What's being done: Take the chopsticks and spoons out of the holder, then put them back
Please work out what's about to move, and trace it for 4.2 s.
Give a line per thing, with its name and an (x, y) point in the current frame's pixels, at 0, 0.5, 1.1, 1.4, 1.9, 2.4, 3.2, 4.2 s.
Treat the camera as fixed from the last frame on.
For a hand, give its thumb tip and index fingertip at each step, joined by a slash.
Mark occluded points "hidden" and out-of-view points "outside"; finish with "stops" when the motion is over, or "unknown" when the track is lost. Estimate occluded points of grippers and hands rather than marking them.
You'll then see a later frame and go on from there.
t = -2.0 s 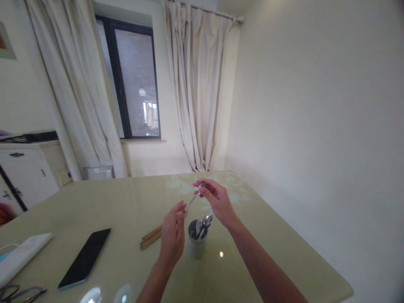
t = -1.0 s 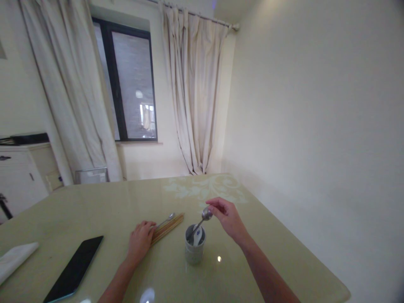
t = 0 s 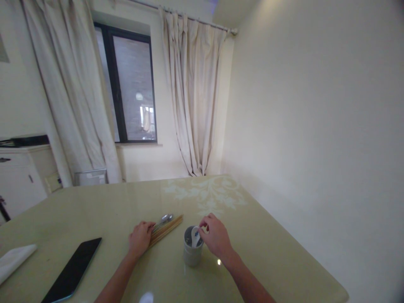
white ceramic spoon: (195, 237) (198, 227) (193, 226) (158, 218) (151, 221) (153, 223) stops
left hand: (151, 226)/(154, 225) (177, 224)/(178, 214) (188, 237)/(189, 223) (156, 223)/(157, 222) (147, 224)/(148, 224) (147, 225)/(149, 224) (129, 231)/(130, 226) (133, 233)/(133, 224)
right hand: (201, 228)/(200, 229) (205, 217)/(204, 221) (202, 223)/(202, 231) (210, 217)/(209, 226) (208, 220)/(207, 229) (205, 221)/(205, 231) stops

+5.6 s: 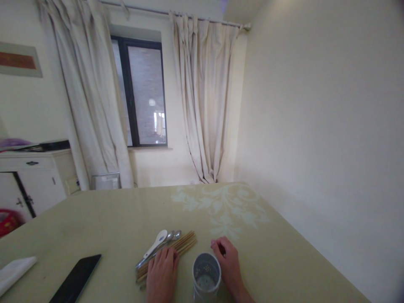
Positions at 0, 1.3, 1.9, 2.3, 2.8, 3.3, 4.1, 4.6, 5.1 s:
wooden chopstick: hidden (230, 241) (205, 251) stops
wooden chopstick: hidden hidden (180, 257) (205, 246) (228, 246) (208, 251) stops
reddish wooden chopstick: hidden hidden hidden hidden hidden (175, 262) (243, 229) (214, 248) (214, 246)
left hand: (173, 255)/(176, 255) (170, 254)/(174, 255) (178, 257)/(187, 249) (187, 261)/(196, 251) (167, 252)/(170, 254) (177, 257)/(179, 262) (164, 252)/(169, 250) (167, 254)/(167, 256) (176, 258)/(179, 261)
right hand: (212, 239)/(214, 251) (243, 229)/(239, 227) (213, 240)/(209, 238) (217, 236)/(213, 240) (236, 229)/(231, 224) (211, 241)/(209, 247) (252, 225)/(250, 223) (220, 238)/(214, 236) (214, 243)/(210, 239)

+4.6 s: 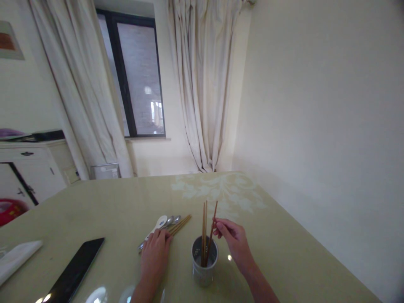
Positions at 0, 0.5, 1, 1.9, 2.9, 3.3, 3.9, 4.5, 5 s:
wooden chopstick: hidden (178, 241) (187, 232) (229, 224) (210, 232) (210, 232) hidden hidden hidden
wooden chopstick: hidden hidden (165, 240) (165, 240) (165, 245) (195, 240) (237, 221) (214, 232) (214, 232)
wooden chopstick: hidden hidden hidden hidden hidden (165, 235) (165, 241) (198, 238) (249, 213)
left hand: (167, 237)/(168, 239) (176, 240)/(179, 243) (182, 238)/(189, 232) (192, 239)/(200, 237) (169, 239)/(169, 239) (194, 243)/(198, 245) (166, 237)/(168, 238) (196, 244)/(202, 241) (160, 237)/(163, 229)
right hand: (217, 222)/(212, 220) (211, 226)/(208, 223) (209, 226)/(205, 230) (231, 217)/(227, 213) (209, 227)/(209, 240) (204, 235)/(201, 238) (250, 213)/(246, 211) (205, 233)/(204, 237) (257, 211)/(255, 210)

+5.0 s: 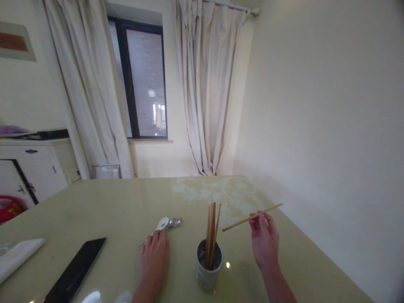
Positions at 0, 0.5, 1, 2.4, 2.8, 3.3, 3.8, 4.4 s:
small metal spoon: (169, 227) (191, 235) (233, 224) (203, 240) stops
large metal spoon: (164, 229) (164, 229) (164, 229) (227, 221) (224, 236) (208, 245) stops
white ceramic spoon: (160, 226) (160, 226) (160, 226) (159, 226) (163, 225) (195, 239) (231, 221) (210, 253)
wooden chopstick: (252, 217) hidden hidden (198, 235) stops
bunch of wooden chopsticks: (211, 235) (211, 235) (211, 235) (211, 235) (211, 235) (211, 235) (211, 235) (208, 224)
left hand: (161, 239)/(164, 231) (182, 241)/(185, 244) (168, 236)/(173, 230) (166, 237)/(171, 225) (156, 241)/(162, 231) (189, 242)/(194, 243) (187, 238)/(195, 232) (222, 285)/(215, 243)
right hand: (259, 215)/(257, 215) (215, 227)/(212, 237) (245, 216)/(242, 218) (244, 216)/(241, 217) (235, 221)/(231, 222) (213, 230)/(210, 231) (241, 217)/(239, 217) (216, 237)/(215, 237)

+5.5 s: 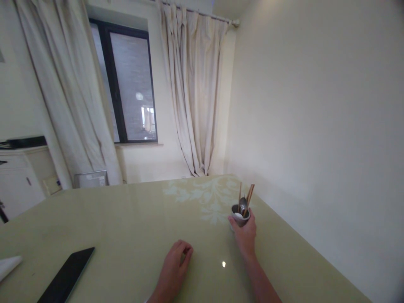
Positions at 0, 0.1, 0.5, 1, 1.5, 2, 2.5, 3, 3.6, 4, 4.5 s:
gray cylindrical utensil holder: (241, 219) (241, 218) (239, 220) (239, 220) (239, 220) (239, 220) (231, 222) (189, 259) (194, 266) stops
large metal spoon: (243, 206) (244, 206) (243, 205) (243, 205) (243, 205) (243, 205) (232, 207) (182, 239) (190, 246) stops
white ceramic spoon: (239, 216) (239, 216) (239, 216) (239, 216) (239, 216) (239, 216) (232, 219) (188, 261) (191, 266) stops
wooden chopstick: (240, 198) (241, 197) (240, 198) (240, 198) (240, 198) (240, 198) (229, 199) (178, 228) (181, 238) (162, 232) (165, 244)
bunch of wooden chopsticks: (249, 199) (249, 200) (249, 200) (249, 200) (249, 200) (249, 200) (238, 200) (188, 230) (200, 239) stops
left hand: (192, 248)/(192, 256) (191, 246)/(189, 258) (195, 274)/(198, 276) unknown
right hand: (231, 213)/(247, 207) (230, 214)/(249, 206) (175, 297)/(173, 259) (178, 293)/(176, 257) (242, 220)/(242, 212) (255, 214)/(255, 210) (241, 213)/(233, 211) (195, 256)/(188, 234) (198, 239)/(193, 238) (199, 241)/(200, 250) (209, 237)/(206, 246)

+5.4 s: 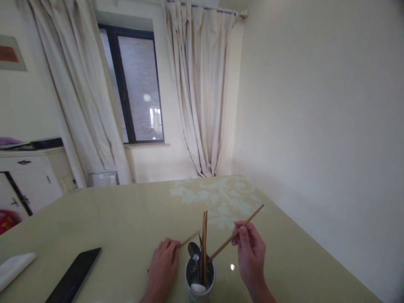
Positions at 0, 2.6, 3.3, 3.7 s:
reddish wooden chopstick: (235, 233) (172, 253) (172, 253) hidden
wooden chopstick: (175, 249) (170, 241) stops
bunch of wooden chopsticks: (204, 247) (216, 234) (203, 238) (199, 238)
left hand: (175, 250)/(181, 247) (190, 244)/(190, 237) (182, 237)/(183, 240) (179, 237)/(178, 237)
right hand: (243, 226)/(237, 224) (225, 226)/(225, 226) (219, 227)/(216, 229) (220, 227)/(218, 230)

